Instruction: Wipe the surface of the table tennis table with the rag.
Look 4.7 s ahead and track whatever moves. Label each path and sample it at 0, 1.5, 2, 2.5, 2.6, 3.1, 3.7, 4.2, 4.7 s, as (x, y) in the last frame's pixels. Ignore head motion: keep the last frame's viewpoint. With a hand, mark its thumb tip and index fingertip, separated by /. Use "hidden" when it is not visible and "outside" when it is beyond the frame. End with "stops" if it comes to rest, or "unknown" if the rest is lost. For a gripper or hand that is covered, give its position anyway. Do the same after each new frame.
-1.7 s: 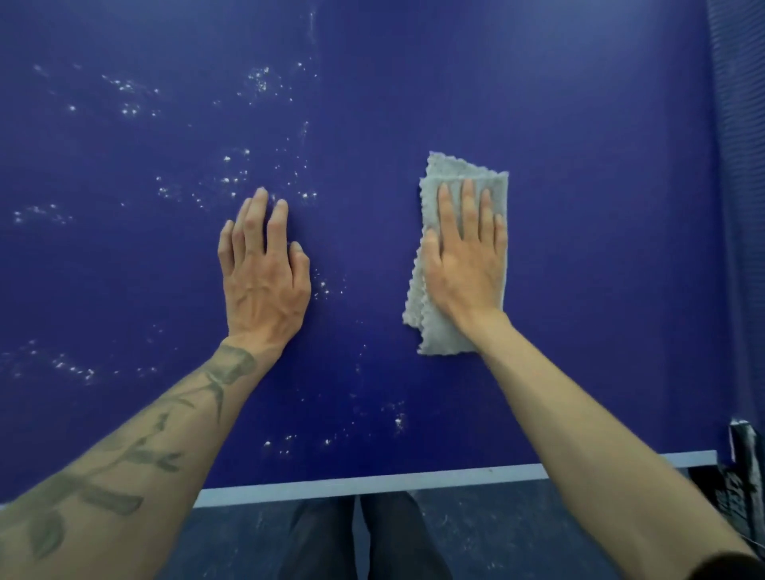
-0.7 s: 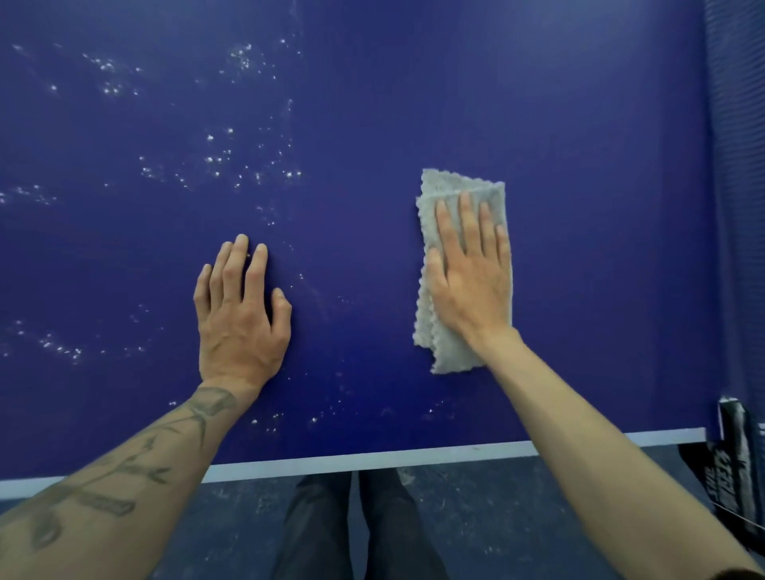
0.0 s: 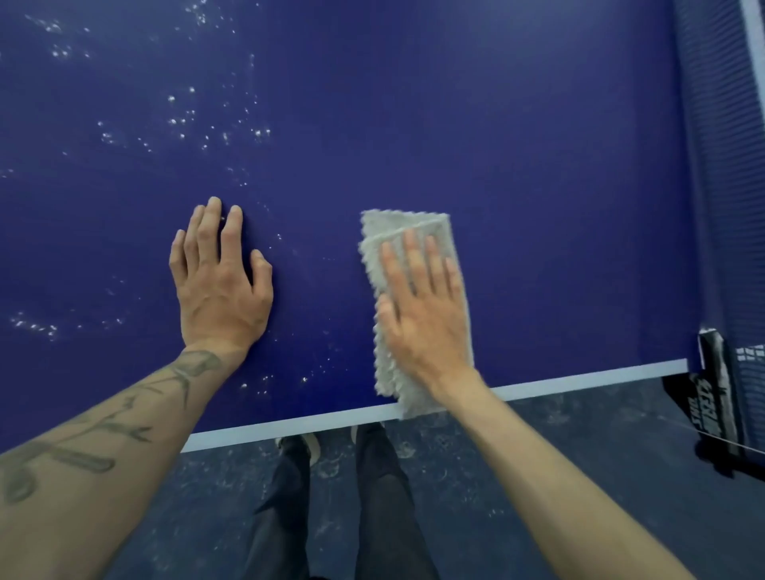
light gray scalloped rag: (420, 311) (238, 349) (247, 312) (291, 307) (295, 254) (286, 222) (222, 252) (208, 212) (205, 163)
left hand: (248, 252)/(224, 210) (124, 264)/(109, 219) (122, 266)/(107, 218) (120, 264)/(108, 217) (121, 264)/(108, 217) (91, 199)/(67, 158) (85, 199)/(64, 155) (83, 196)/(68, 160) (91, 95)/(72, 52)
right hand: (388, 292)/(396, 238) (208, 332)/(216, 277) (219, 288)/(225, 233) (265, 282)/(274, 227) (273, 226)/(294, 174) (261, 197)/(281, 142) (192, 233)/(197, 174) (177, 188)/(184, 127) (171, 137)/(174, 78)

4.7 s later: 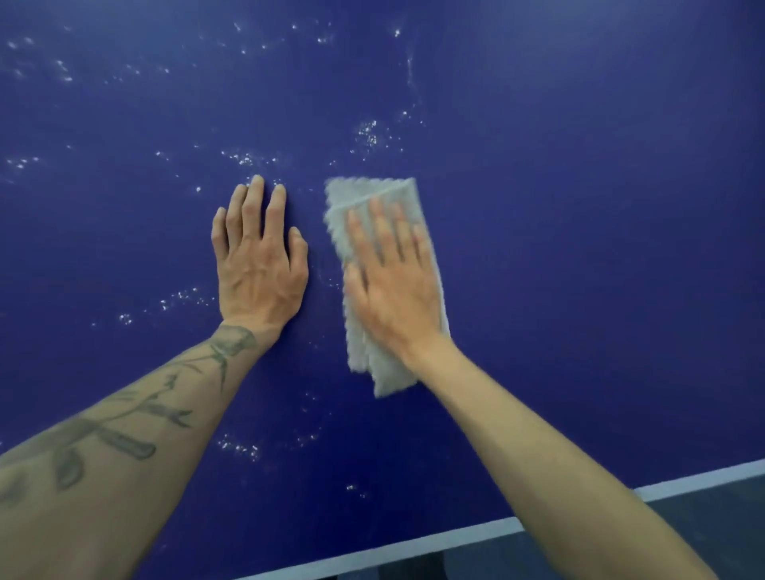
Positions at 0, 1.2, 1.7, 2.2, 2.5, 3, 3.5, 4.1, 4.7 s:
light gray scalloped rag: (388, 282) (430, 181) (437, 144) (422, 88) (361, 138) (370, 196) (324, 133) (325, 110) (326, 137)
left hand: (288, 227)/(270, 188) (284, 225)/(266, 184) (283, 226)/(265, 185) (284, 224)/(267, 184) (283, 224)/(267, 181) (252, 226)/(231, 180) (217, 234)/(193, 191) stops
right hand: (359, 260)/(362, 206) (400, 158)/(408, 107) (410, 116)/(423, 69) (394, 63)/(408, 13) (331, 124)/(319, 74) (335, 178)/(329, 129) (287, 115)/(276, 64) (285, 93)/(275, 43) (289, 111)/(295, 59)

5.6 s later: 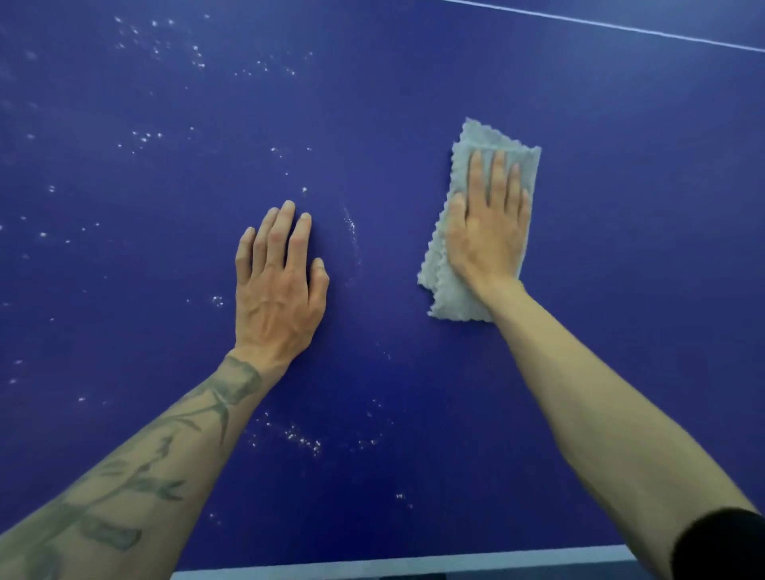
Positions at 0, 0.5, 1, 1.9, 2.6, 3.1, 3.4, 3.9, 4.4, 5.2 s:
light gray scalloped rag: (482, 224) (435, 218) (442, 267) (469, 336) (386, 388) (390, 415) (504, 402) (464, 441) (426, 465) (304, 503)
left hand: (308, 255)/(293, 213) (277, 285)/(255, 243) (277, 288)/(255, 244) (281, 327)/(268, 278) (281, 383)/(264, 337) (282, 385)/(267, 338) (283, 386)/(266, 339) (281, 387)/(265, 341) (270, 391)/(258, 342) (128, 382)/(116, 334)
right hand: (464, 194)/(485, 149) (410, 191)/(431, 142) (424, 237)/(449, 192) (450, 307)/(470, 259) (358, 369)/(360, 315) (361, 399)/(358, 345) (483, 375)/(501, 326) (439, 415)/(461, 364) (404, 433)/(435, 385) (275, 476)/(301, 425)

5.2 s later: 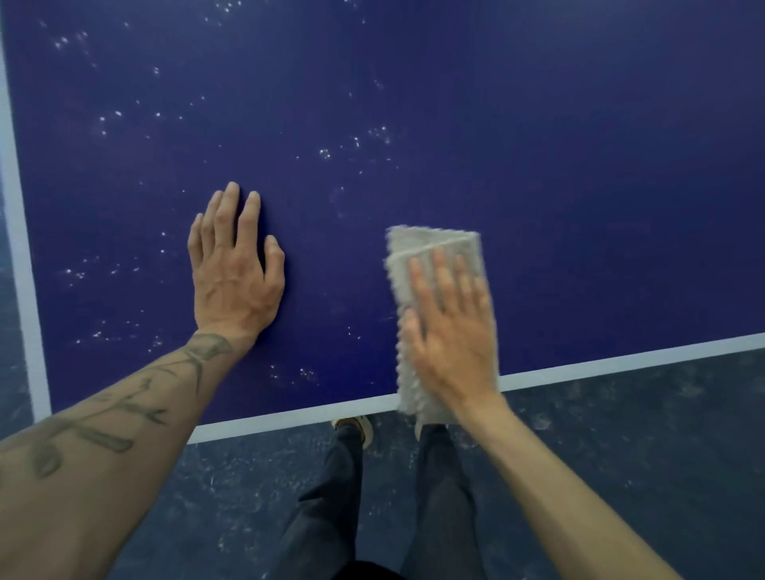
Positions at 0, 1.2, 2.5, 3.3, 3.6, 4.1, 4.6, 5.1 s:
light gray scalloped rag: (443, 323) (372, 202) (429, 136) (346, 97) (379, 12) (366, 5) outside outside
left hand: (264, 235)/(244, 193) (263, 235)/(241, 190) (249, 111)/(222, 71) (250, 107)/(223, 66) (249, 109)/(222, 71) (248, 108)/(223, 71) (209, 72)/(175, 37) (209, 73)/(175, 37)
right hand: (410, 307)/(426, 254) (345, 178)/(364, 124) (402, 110)/(415, 57) (317, 87)/(302, 28) outside outside outside outside

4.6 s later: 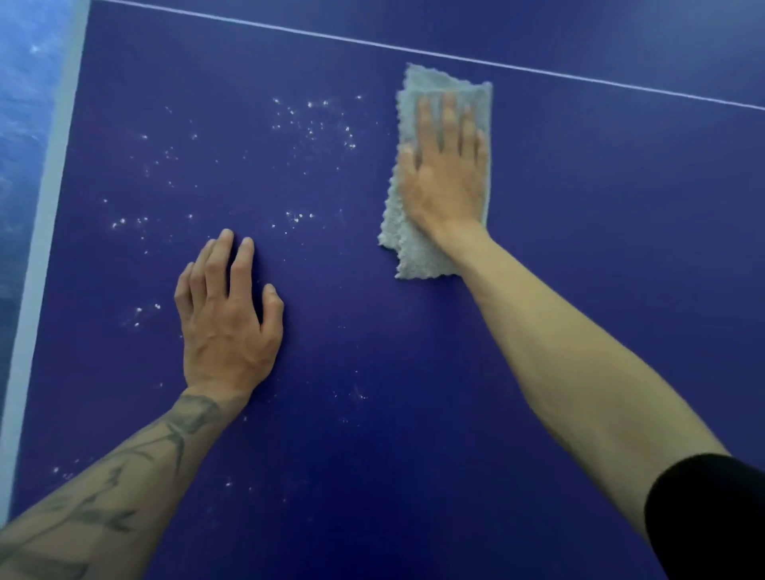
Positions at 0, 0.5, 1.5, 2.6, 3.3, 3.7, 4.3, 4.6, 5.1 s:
light gray scalloped rag: (439, 175) (409, 144) (341, 190) (357, 264) (354, 256) (377, 294) (318, 348) (375, 385) (364, 386)
left hand: (262, 286)/(236, 244) (262, 285)/(237, 242) (216, 280)/(194, 232) (215, 281)/(192, 232) (213, 280)/(194, 233) (212, 281)/(193, 234) (191, 384)/(176, 332) stops
right hand: (412, 144)/(434, 92) (379, 112)/(399, 60) (304, 166)/(315, 108) (326, 245)/(323, 187) (322, 227)/(343, 171) (348, 265)/(373, 212) (285, 321)/(304, 264) (348, 353)/(373, 299) (339, 353)/(370, 302)

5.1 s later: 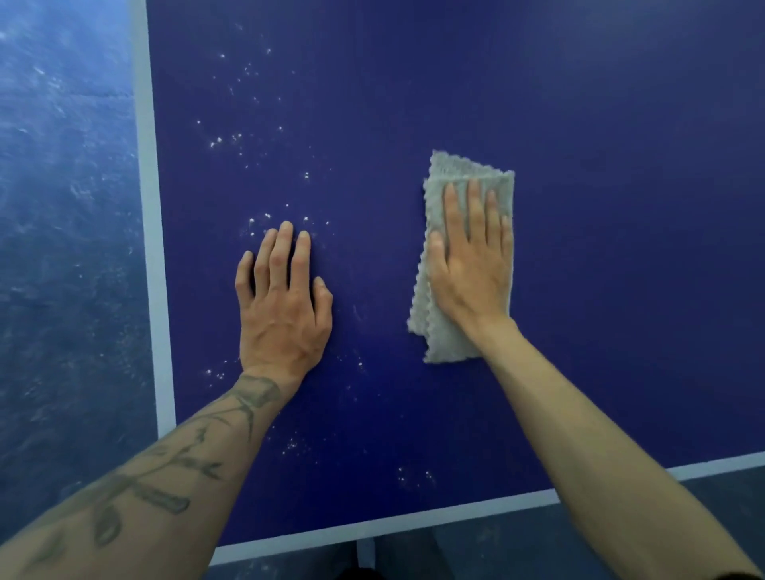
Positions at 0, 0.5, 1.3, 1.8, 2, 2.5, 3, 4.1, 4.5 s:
light gray scalloped rag: (465, 258) (473, 276) (445, 366) (464, 417) (472, 364) (454, 403) (401, 412) (286, 362) (322, 271)
left hand: (311, 277)/(293, 233) (312, 277)/(295, 234) (311, 287)/(293, 242) (302, 393)/(283, 346) (302, 392)/(281, 347) (299, 390)/(282, 347) (270, 389)/(260, 342) (204, 322)/(196, 276) (204, 319)/(195, 274)
right hand: (440, 231)/(461, 182) (447, 251)/(465, 200) (417, 354)/(407, 303) (432, 404)/(426, 353) (443, 344)/(457, 291) (423, 381)/(442, 327) (376, 384)/(402, 334) (257, 337)/(267, 281) (292, 243)/(320, 189)

